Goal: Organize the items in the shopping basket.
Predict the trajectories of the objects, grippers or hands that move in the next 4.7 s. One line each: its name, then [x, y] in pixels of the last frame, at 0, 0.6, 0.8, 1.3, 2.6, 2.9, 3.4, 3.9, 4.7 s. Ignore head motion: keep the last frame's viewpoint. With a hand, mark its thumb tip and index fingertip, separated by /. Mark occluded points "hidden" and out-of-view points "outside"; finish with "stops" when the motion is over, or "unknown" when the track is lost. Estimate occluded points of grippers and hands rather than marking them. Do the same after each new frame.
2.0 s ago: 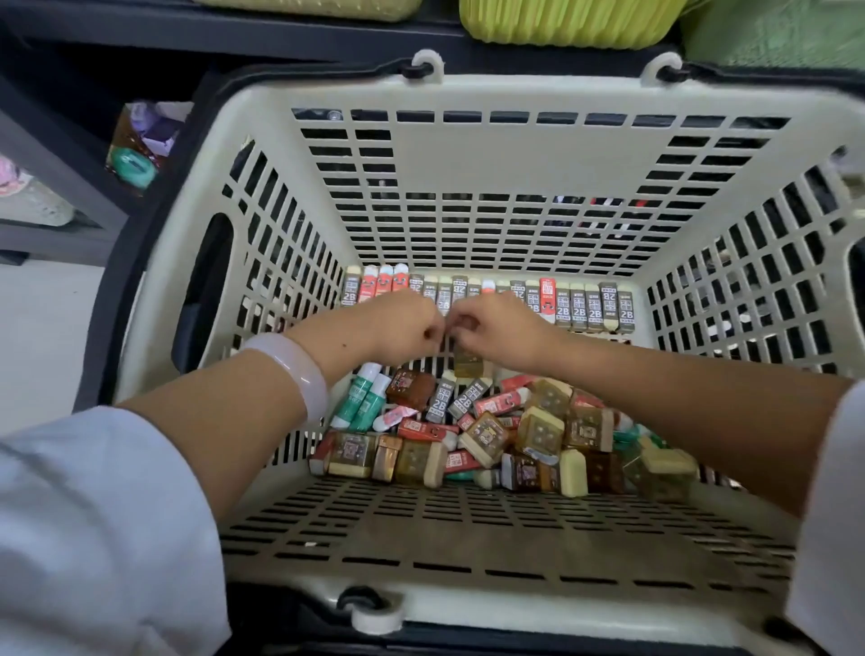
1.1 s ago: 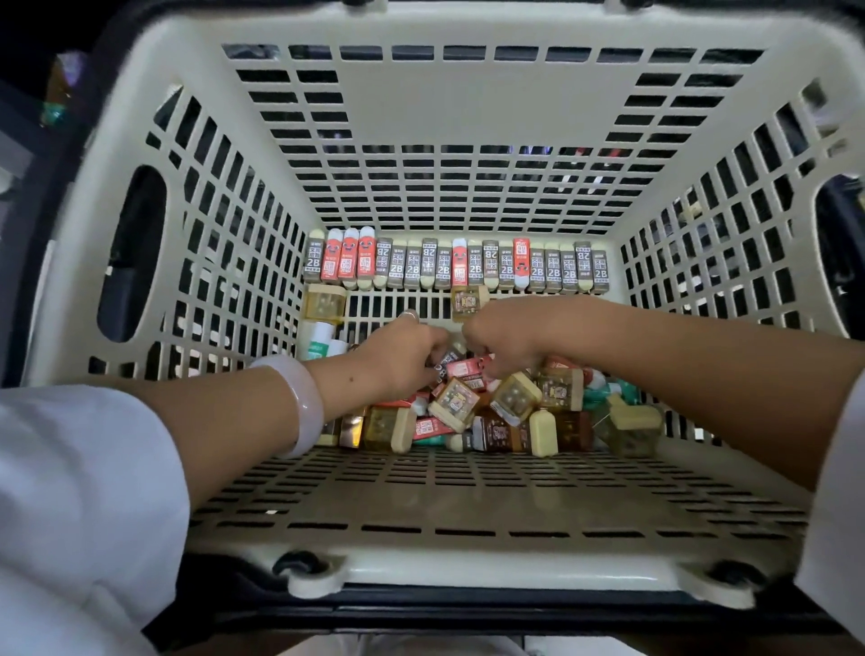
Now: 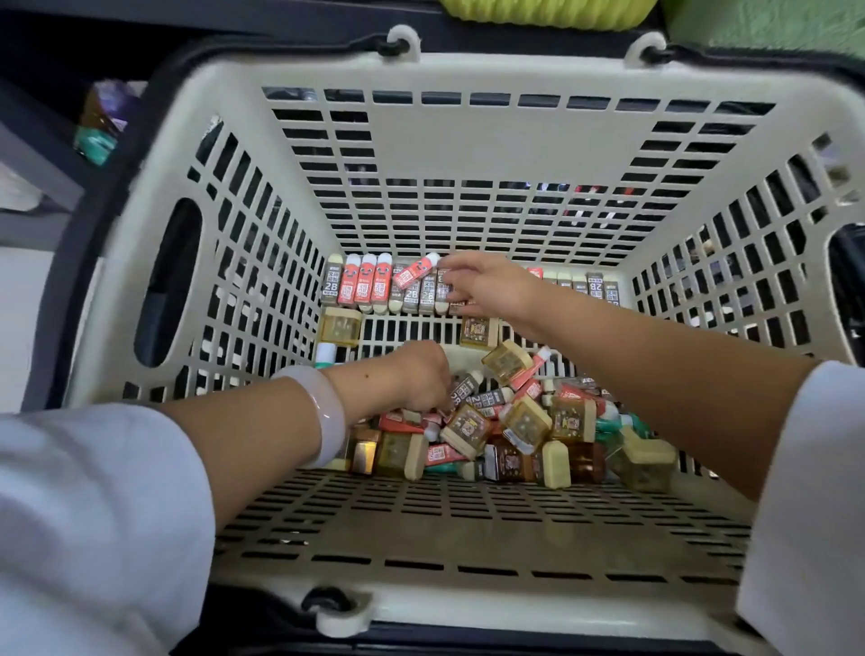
red glue stick with white cap: [416, 271] [419, 266] [410, 276] [395, 268] [397, 275] stops
red glue stick with white cap: [528, 368] [528, 368] [528, 368] [528, 368] [528, 368] [525, 375] [517, 374] [519, 352] [445, 281]
grey-sleeved 2B eraser: [462, 388] [437, 335] [429, 318] [410, 276] stops
left hand: [457, 399]/[446, 391] [400, 315]/[419, 272] [385, 317]/[413, 295] [379, 315]/[392, 309] [421, 298]/[424, 307] [444, 321]/[445, 328] [492, 395]/[480, 406] [485, 380]/[480, 394] [488, 399]/[485, 366]
right hand: [450, 276]/[434, 263] [448, 274]/[461, 276] [440, 272]/[436, 275] [425, 282]/[406, 271] [472, 271]/[448, 263] [546, 366]/[540, 361] [520, 409]/[507, 371] [518, 346]/[508, 352] [463, 287]/[447, 286]

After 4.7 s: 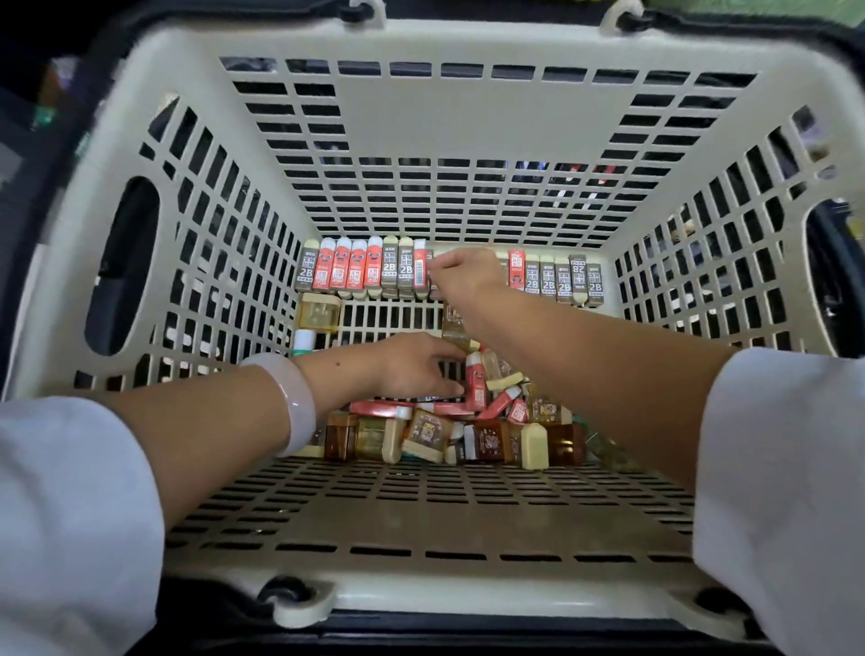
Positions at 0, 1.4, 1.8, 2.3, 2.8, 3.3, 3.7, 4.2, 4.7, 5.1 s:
red glue stick with white cap: [474, 381] [474, 356] [482, 260] [454, 270] stops
red glue stick with white cap: hidden [448, 406] [448, 406] [448, 406] [448, 406] [448, 406] [448, 406] [441, 407] [472, 271] [469, 269]
red glue stick with white cap: [381, 408] [381, 408] [381, 408] [381, 408] [381, 408] [381, 408] [377, 410] [418, 271] [430, 262] [454, 263]
left hand: [468, 384]/[466, 351] [406, 313]/[429, 254] [410, 289]/[412, 259] [431, 299]/[444, 285] [432, 243]/[423, 229] [382, 405]/[383, 401] [373, 407]/[370, 406] [420, 273]/[416, 273] [424, 269]/[419, 267] [446, 276]/[443, 270]
right hand: [443, 271]/[426, 270] [457, 370]/[455, 354] [471, 261]/[467, 236] [471, 273]/[458, 270] [444, 283]/[452, 288] [467, 260]/[457, 269] [456, 280]/[442, 280] [443, 400]/[426, 388] [475, 256]/[480, 253] [458, 243]/[451, 253]

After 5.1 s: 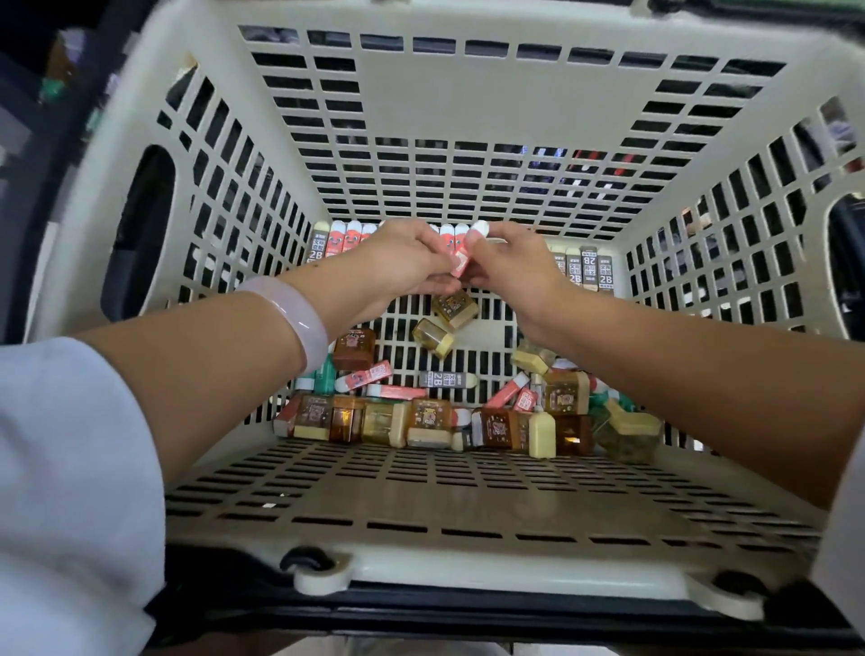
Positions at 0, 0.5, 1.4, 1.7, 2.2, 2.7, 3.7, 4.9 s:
red glue stick with white cap: [468, 249] [494, 253] stops
red glue stick with white cap: [364, 376] [364, 377] [405, 332] [421, 284] [471, 269] [550, 256] [530, 255] [530, 255]
red glue stick with white cap: [507, 392] [507, 392] [507, 392] [507, 392] [507, 392] [507, 392] [494, 315] [544, 254]
red glue stick with white cap: [396, 392] [396, 392] [396, 392] [396, 392] [396, 392] [396, 392] [413, 359] [478, 302]
grey-sleeved 2B eraser: [447, 380] [447, 380] [447, 370] [520, 260] [511, 257] stops
left hand: [459, 262]/[456, 256] [377, 372]/[399, 358] [420, 307]/[415, 313] [418, 275]/[410, 280] [461, 270]/[452, 274] [464, 305]/[456, 319] [429, 363]/[440, 351] [462, 284]/[459, 286]
right hand: [471, 230]/[463, 240] [491, 232]/[504, 239] [449, 377]/[420, 351] [508, 256]/[530, 254] [532, 237]/[514, 229] [545, 238]/[550, 249] [480, 312]/[465, 308] [529, 271]/[526, 264]

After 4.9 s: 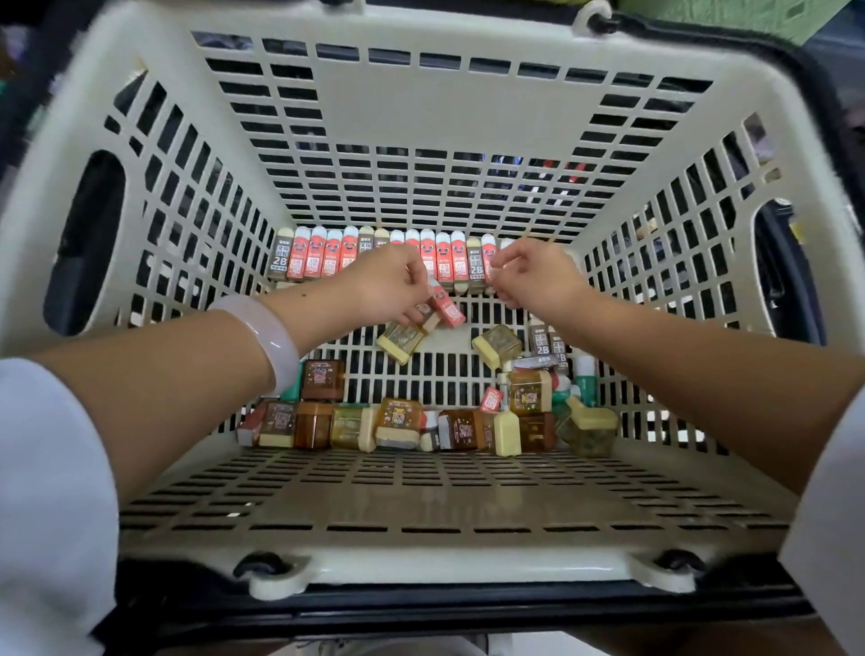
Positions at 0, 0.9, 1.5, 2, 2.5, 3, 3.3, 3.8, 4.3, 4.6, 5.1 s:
red glue stick with white cap: [443, 304] [444, 307] [519, 261] stops
grey-sleeved 2B eraser: [539, 339] [539, 339] [539, 339] [537, 327] [462, 269] [468, 279] [466, 267] [550, 260] stops
grey-sleeved 2B eraser: [558, 348] [558, 348] [558, 348] [525, 326] [486, 300] [537, 268] [536, 266] stops
translucent yellow pencil sharpener: [527, 392] [527, 392] [527, 392] [527, 392] [527, 392] [527, 392] [527, 392] [527, 392] [527, 392] [527, 392] [486, 365]
left hand: [427, 287]/[424, 289] [416, 294]/[419, 298] [413, 296]/[418, 283] [461, 351]/[480, 342] [475, 284]/[481, 281] [463, 292]/[460, 293] [458, 285]/[450, 271] [444, 281]/[463, 282] [441, 280]/[465, 290] [447, 296]/[471, 308] [475, 347]/[479, 326]
right hand: [492, 274]/[489, 267] [443, 309]/[444, 290] [525, 277]/[521, 268] [526, 340]/[549, 325] [479, 274]/[484, 278] [540, 243]/[544, 243] [488, 241]/[480, 242] [558, 255]/[558, 247] [540, 289]/[545, 261] [547, 284]/[552, 261] [473, 357]/[470, 348]

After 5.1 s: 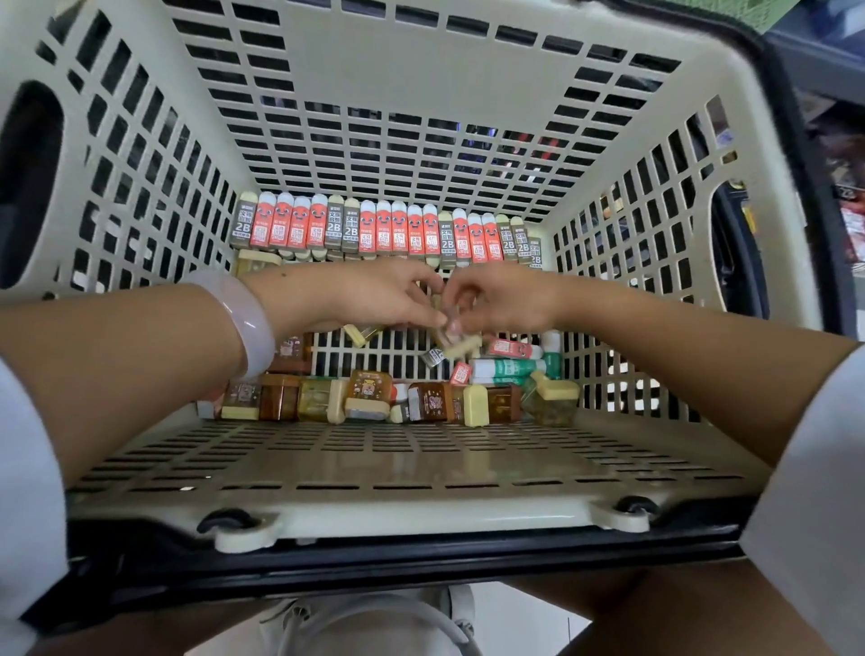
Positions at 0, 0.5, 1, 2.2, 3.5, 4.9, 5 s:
red glue stick with white cap: [514, 349] [496, 346] [436, 297] [411, 243] [216, 159] [261, 202] [252, 198]
grey-sleeved 2B eraser: [434, 356] [434, 356] [434, 356] [434, 356] [306, 227] hidden hidden
left hand: [446, 319]/[450, 300] [344, 272]/[358, 261] [436, 289]/[432, 292] [393, 247]/[382, 249] [235, 197]/[239, 196] [266, 226]/[267, 229] [262, 222]/[270, 231]
right hand: [444, 330]/[441, 321] [493, 372]/[476, 334] [434, 316]/[428, 303] [554, 261]/[546, 250] [330, 225]/[332, 217] [262, 189]/[277, 201] [251, 184]/[268, 196]

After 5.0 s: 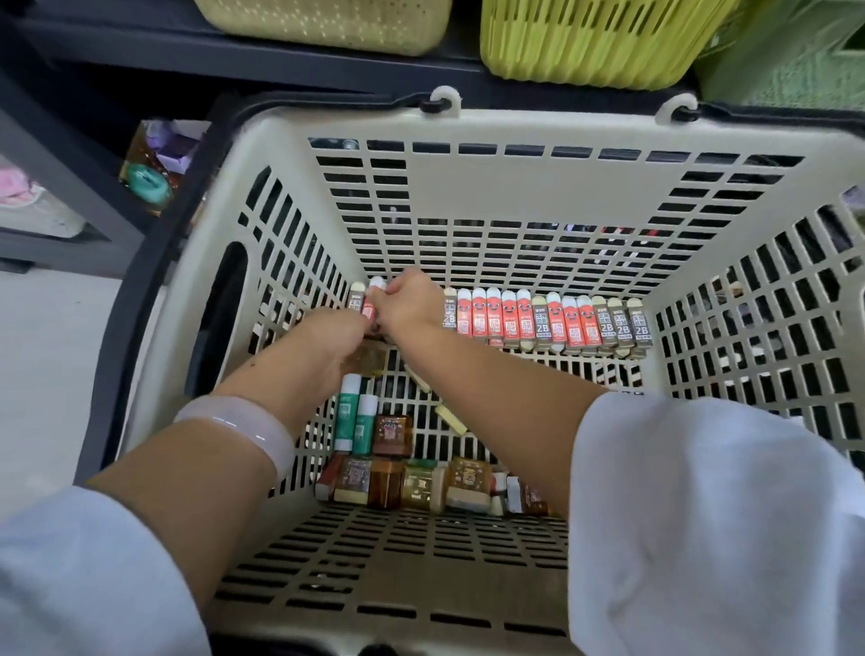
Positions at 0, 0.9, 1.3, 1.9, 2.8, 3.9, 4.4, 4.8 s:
red glue stick with white cap: hidden [495, 482] [490, 486] [479, 480] [466, 382] [390, 308] [398, 300] [419, 306]
red glue stick with white cap: [555, 465] [555, 465] [563, 474] [529, 430] [471, 400] [368, 293] [375, 288] [385, 295]
left hand: [380, 323]/[386, 330] [452, 457]/[461, 438] [478, 495]/[489, 475] [463, 505]/[466, 474] [460, 395]/[455, 392] [395, 313]/[401, 312] [398, 295]/[399, 295] [393, 313]/[390, 310]
right hand: [369, 285]/[381, 293] [558, 460]/[526, 445] [545, 472]/[541, 455] [541, 510]/[533, 489] [523, 417]/[500, 407] [431, 288]/[440, 287] [424, 280]/[418, 292] [427, 292]/[429, 292]

